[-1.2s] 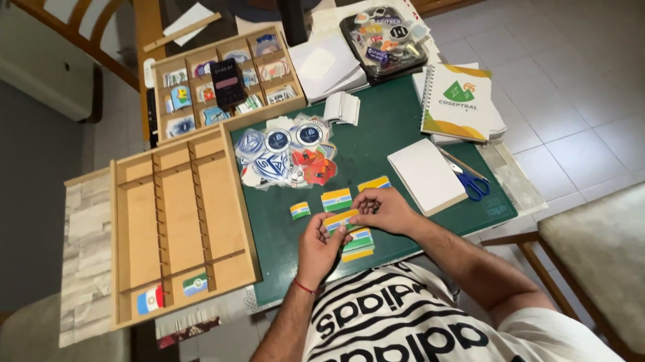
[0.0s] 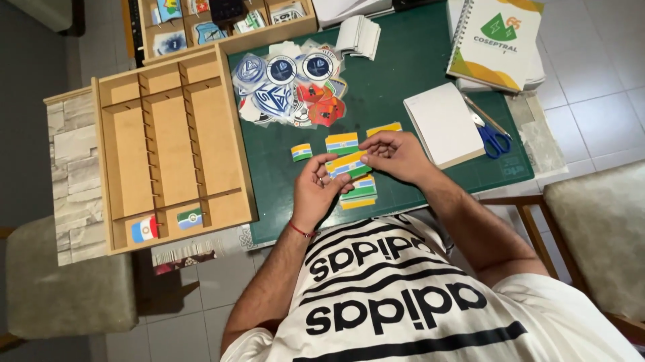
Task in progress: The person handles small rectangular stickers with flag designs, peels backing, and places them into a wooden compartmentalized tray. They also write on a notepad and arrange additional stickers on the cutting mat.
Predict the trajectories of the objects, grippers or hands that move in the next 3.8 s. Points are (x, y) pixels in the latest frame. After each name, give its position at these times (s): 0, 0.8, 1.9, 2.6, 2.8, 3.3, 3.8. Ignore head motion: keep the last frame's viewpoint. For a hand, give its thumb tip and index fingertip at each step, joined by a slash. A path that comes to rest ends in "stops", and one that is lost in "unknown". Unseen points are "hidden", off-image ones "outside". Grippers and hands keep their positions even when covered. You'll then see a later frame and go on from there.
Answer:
yellow, blue and green flag sticker: (346, 164) (388, 134) (382, 141) (379, 135) (381, 132) (381, 132) hidden
yellow, blue and green flag sticker: hidden (349, 172) (352, 175) (351, 174) (350, 173) (371, 150) (386, 136)
right hand: (363, 159)/(362, 145) (400, 128)/(400, 116) (375, 154)/(369, 138) (370, 148)/(369, 141) (363, 172)/(359, 157) (378, 142)/(376, 130) (393, 127)/(393, 119)

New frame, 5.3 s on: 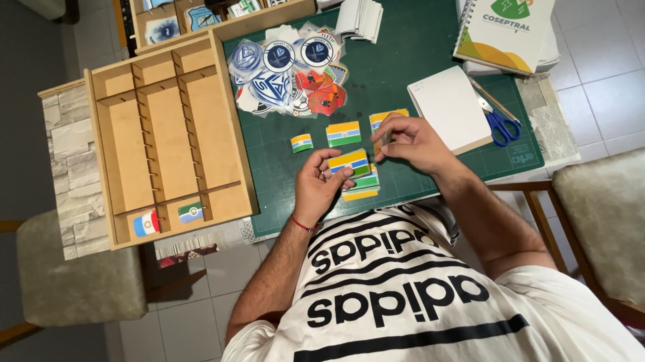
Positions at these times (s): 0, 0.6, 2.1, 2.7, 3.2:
yellow, blue and green flag sticker: (381, 146) (374, 139) (345, 130) stops
left hand: (349, 171)/(338, 153) (351, 171)/(340, 154) (350, 170)/(339, 152) (346, 165)/(339, 148) (342, 160)/(342, 150)
right hand: (380, 150)/(373, 137) (378, 132)/(375, 123) (359, 161)/(356, 145) (360, 158)/(360, 142) (362, 146)/(361, 139)

